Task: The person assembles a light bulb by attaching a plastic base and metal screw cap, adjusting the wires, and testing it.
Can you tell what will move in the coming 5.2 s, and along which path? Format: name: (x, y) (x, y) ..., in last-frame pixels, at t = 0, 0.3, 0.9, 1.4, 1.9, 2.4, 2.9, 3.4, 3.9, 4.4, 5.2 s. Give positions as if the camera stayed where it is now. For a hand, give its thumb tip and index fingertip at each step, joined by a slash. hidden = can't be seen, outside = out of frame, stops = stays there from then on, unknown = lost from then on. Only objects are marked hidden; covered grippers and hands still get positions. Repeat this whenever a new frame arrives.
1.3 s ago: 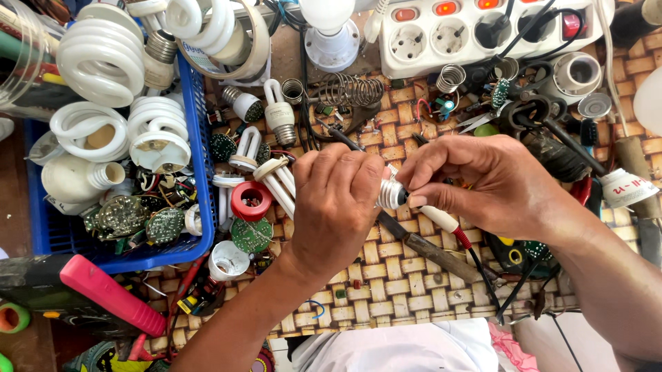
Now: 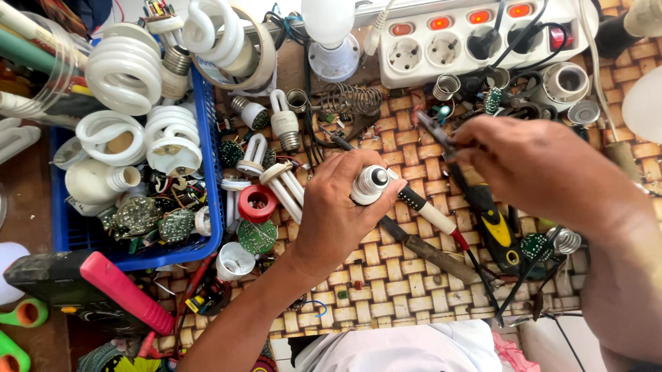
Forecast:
white spiral bulb with metal screw cap: (368, 186) (366, 182) (362, 181) (363, 180) (372, 194) (403, 194) outside (644, 34) (636, 50) (631, 49) (647, 71)
black-handled pliers: (451, 151) (484, 148) (422, 174) (427, 158) (440, 162) (452, 166) (462, 169) stops
left hand: (401, 183)/(381, 169) (404, 184)/(378, 166) (387, 173)/(368, 162) (395, 178)/(374, 175) (361, 148)/(387, 146) (376, 146)/(406, 145) (458, 166)/(465, 154) (478, 201)/(479, 192) (473, 200)/(471, 187) (468, 197)/(468, 184) (426, 165)/(424, 155)
right hand: (462, 155)/(457, 152) (481, 140)/(439, 163) (415, 189)/(405, 139) (420, 175)/(404, 124) (420, 184)/(406, 147) (401, 195)/(401, 166) (629, 69)/outside (602, 68)/outside (579, 85)/(655, 36) (575, 91)/(659, 36) (578, 66)/(606, 45)

